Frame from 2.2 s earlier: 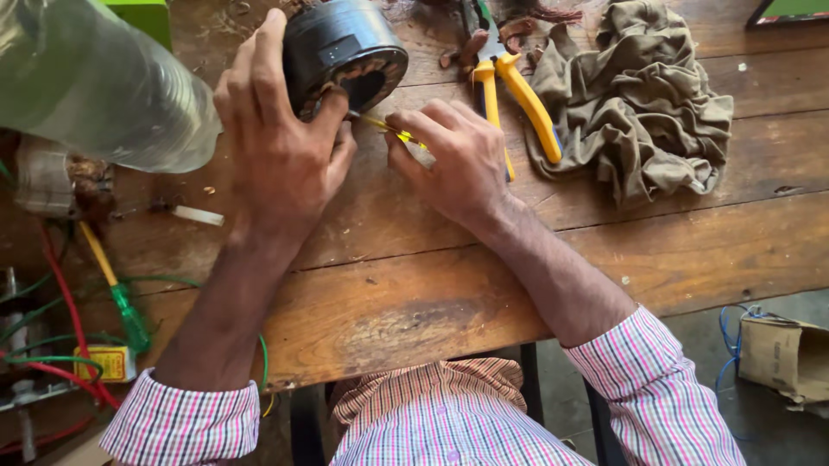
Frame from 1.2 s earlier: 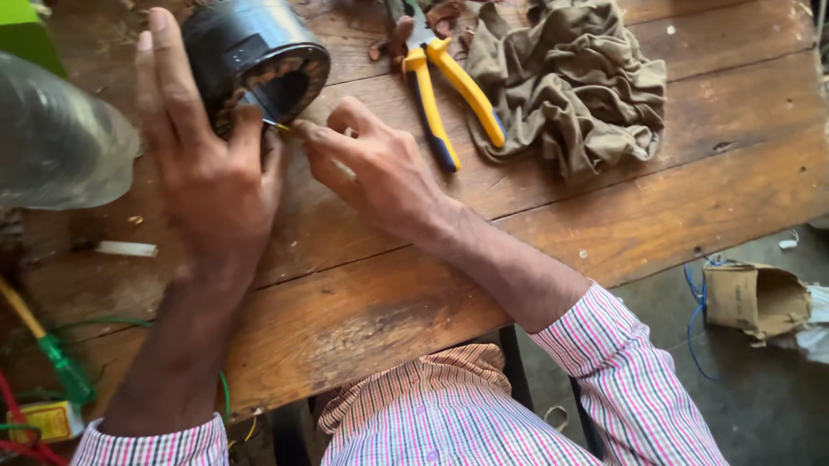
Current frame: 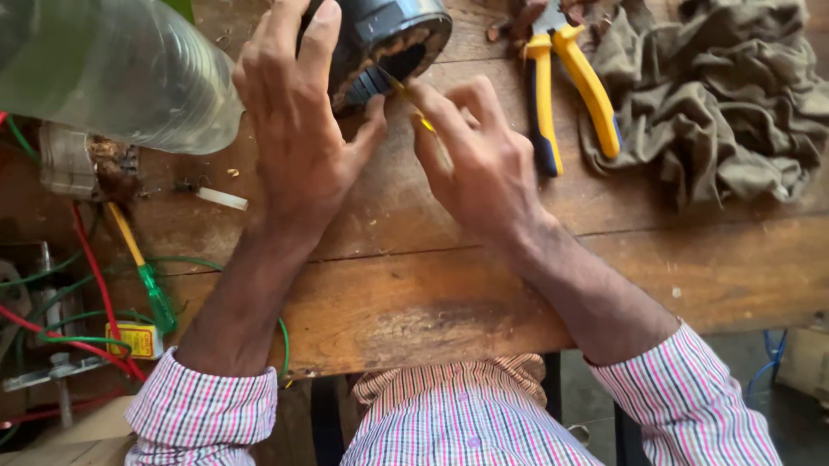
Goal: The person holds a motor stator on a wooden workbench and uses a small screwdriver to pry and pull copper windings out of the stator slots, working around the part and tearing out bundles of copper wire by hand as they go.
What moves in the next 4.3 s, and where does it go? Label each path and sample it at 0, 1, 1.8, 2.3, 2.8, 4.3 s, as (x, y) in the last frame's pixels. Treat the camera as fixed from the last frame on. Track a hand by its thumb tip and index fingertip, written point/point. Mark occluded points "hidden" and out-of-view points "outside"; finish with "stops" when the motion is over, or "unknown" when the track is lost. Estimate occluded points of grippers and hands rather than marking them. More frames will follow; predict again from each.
dark cylindrical motor stator: (382, 32) (365, 52) (384, 53) (386, 51) (381, 44) (375, 37)
small yellow screwdriver: (417, 110) (408, 120) (409, 138) (400, 128) (391, 117) (410, 112)
left hand: (376, 108)/(331, 26) (349, 120)/(320, 38) (376, 129)/(338, 36) (381, 124)/(340, 34) (378, 119)/(333, 26) (364, 83)/(330, 15)
right hand: (418, 121)/(411, 82) (416, 141)/(419, 101) (411, 147)/(407, 127) (408, 144)/(405, 122) (408, 141)/(399, 111) (415, 140)/(414, 104)

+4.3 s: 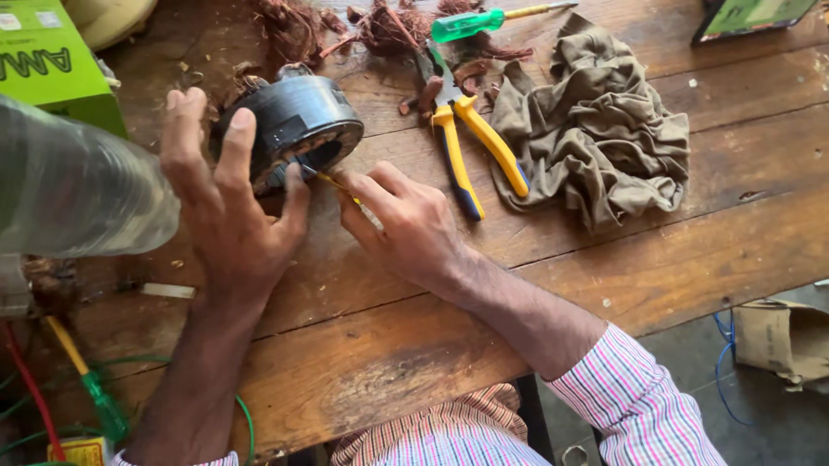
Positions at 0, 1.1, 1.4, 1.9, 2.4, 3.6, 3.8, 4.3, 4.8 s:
dark cylindrical motor stator: (291, 129) (292, 123) (297, 119) (294, 113) (296, 112) (292, 119) (291, 118) (286, 130) (300, 121)
small yellow screwdriver: (337, 185) (343, 198) (312, 173) (298, 155) (299, 175) (298, 174) (303, 176) (317, 182) (330, 188)
left hand: (291, 166)/(244, 122) (262, 160)/(222, 107) (263, 157)/(223, 114) (261, 162)/(220, 116) (261, 159)/(225, 115) (259, 162)/(221, 109) (256, 162)/(218, 111) (313, 189)/(252, 129) (316, 181)/(266, 125)
right hand: (347, 209)/(339, 179) (313, 191)/(303, 159) (331, 181)/(316, 164) (323, 177)/(320, 172) (321, 166)/(321, 162) (286, 144)/(301, 153) (289, 161)/(309, 157) (347, 203)/(339, 162) (345, 204)/(336, 185)

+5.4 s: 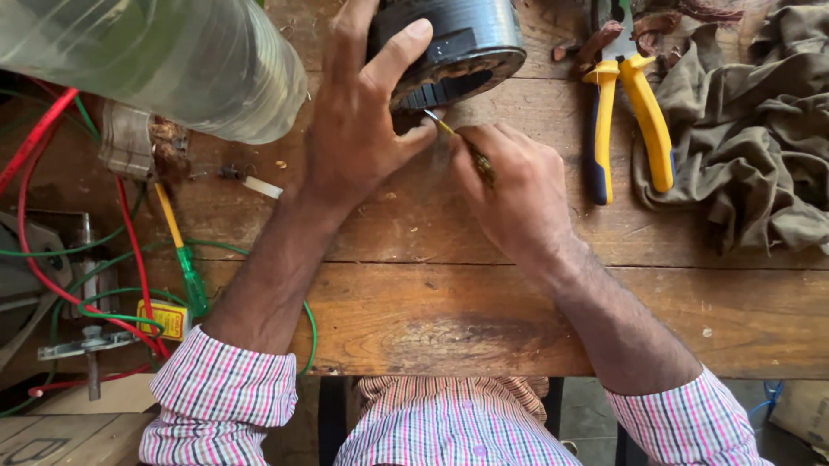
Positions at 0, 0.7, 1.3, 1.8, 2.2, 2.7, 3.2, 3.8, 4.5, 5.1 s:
small yellow screwdriver: (462, 144) (445, 126) (448, 115) (470, 133) (475, 134) (460, 139) (464, 141) (447, 124) (457, 141) (482, 102)
left hand: (431, 115)/(413, 40) (432, 117)/(417, 32) (430, 111)/(411, 37) (426, 95)/(409, 25) (415, 88)/(407, 24) (421, 114)/(420, 34) (425, 120)/(423, 33) (431, 120)/(429, 30) (420, 114)/(421, 28) (438, 106)/(419, 23)
right hand: (457, 146)/(460, 133) (454, 137)/(450, 130) (456, 136)/(459, 111) (464, 135)/(464, 111) (464, 132)/(464, 109) (454, 139)/(451, 114) (453, 138)/(454, 117) (455, 126)/(455, 129) (454, 121)/(439, 135) (466, 107)/(479, 80)

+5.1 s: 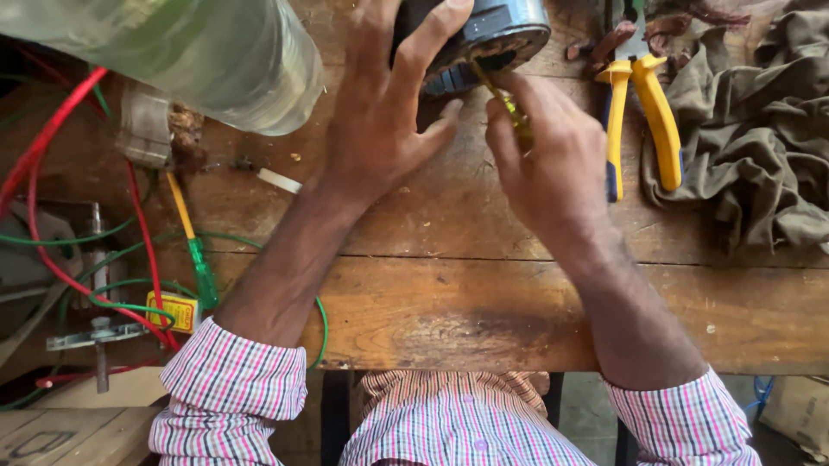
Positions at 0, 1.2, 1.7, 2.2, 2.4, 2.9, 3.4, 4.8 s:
small yellow screwdriver: (503, 101) (477, 105) (475, 114) (456, 84) (465, 75) (480, 97) (495, 119) (478, 125)
left hand: (457, 105)/(447, 21) (431, 108)/(447, 24) (447, 113)/(449, 13) (442, 104)/(448, 5) (441, 102)/(446, 6) (435, 104)/(439, 17) (450, 91)/(439, 18) (446, 99)/(436, 22)
right hand: (487, 106)/(500, 79) (469, 102)/(478, 89) (462, 115)/(477, 80) (449, 87)/(456, 64) (451, 44)/(429, 63) (438, 41)/(419, 31) (498, 133)/(502, 109) (480, 136)/(487, 112)

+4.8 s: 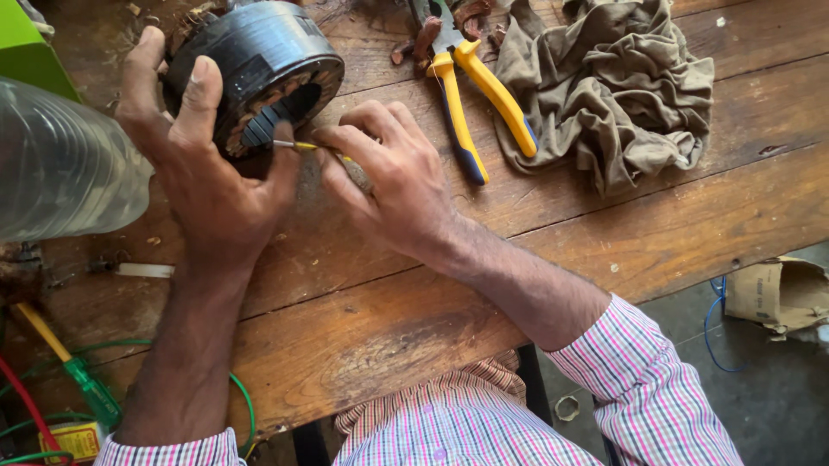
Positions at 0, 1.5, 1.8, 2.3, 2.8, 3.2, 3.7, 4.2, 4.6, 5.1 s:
dark cylindrical motor stator: (259, 78) (261, 68) (265, 69) (266, 71) (273, 67) (276, 67) (273, 67) (262, 71) stops
small yellow screwdriver: (321, 150) (333, 135) (343, 128) (339, 131) (335, 161) (331, 160) (331, 153) (322, 155) (299, 134) (300, 111)
left hand: (278, 135)/(205, 75) (268, 149)/(247, 129) (269, 153)/(262, 133) (271, 148)/(260, 124) (271, 152)/(261, 121) (281, 147)/(265, 119) (278, 143)/(266, 126) (281, 155)/(274, 147) (283, 159)/(266, 138) (277, 157)/(279, 117)
right hand: (325, 160)/(326, 135) (331, 143)/(331, 121) (340, 135)/(339, 110) (339, 141)/(336, 116) (329, 173)/(320, 140) (328, 173)/(316, 139) (326, 164)/(315, 133) (319, 169)/(311, 136) (309, 161)/(305, 123) (322, 141)/(318, 107)

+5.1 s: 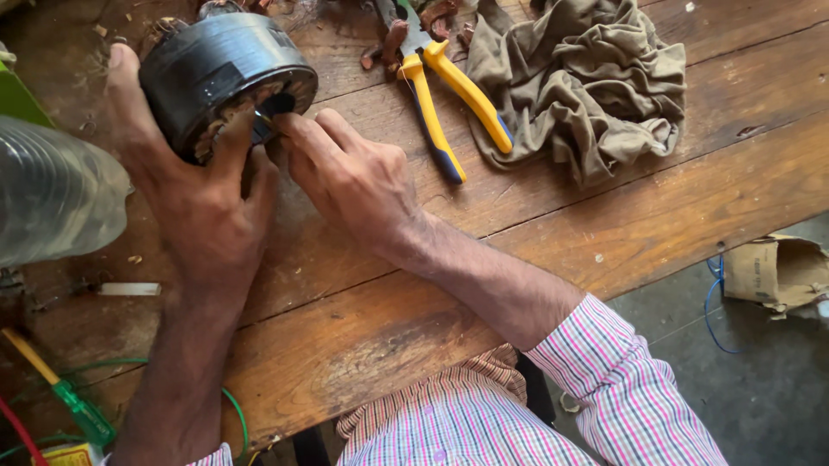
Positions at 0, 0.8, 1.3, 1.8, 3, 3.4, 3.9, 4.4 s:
small yellow screwdriver: (269, 122) (306, 134) (298, 155) (296, 154) (295, 162) (298, 163) (301, 161) (300, 155)
left hand: (253, 169)/(250, 129) (252, 170)/(245, 145) (247, 167)/(239, 142) (241, 161)/(233, 146) (249, 172)/(247, 147) (251, 178)/(251, 123) (263, 178)/(255, 145) (254, 176)/(249, 149)
right hand: (294, 150)/(287, 117) (295, 140)/(301, 109) (293, 168)/(305, 149) (292, 169)/(303, 145) (290, 176)/(294, 151) (289, 171)/(298, 152) (291, 163)/(291, 151) (287, 156)/(283, 144)

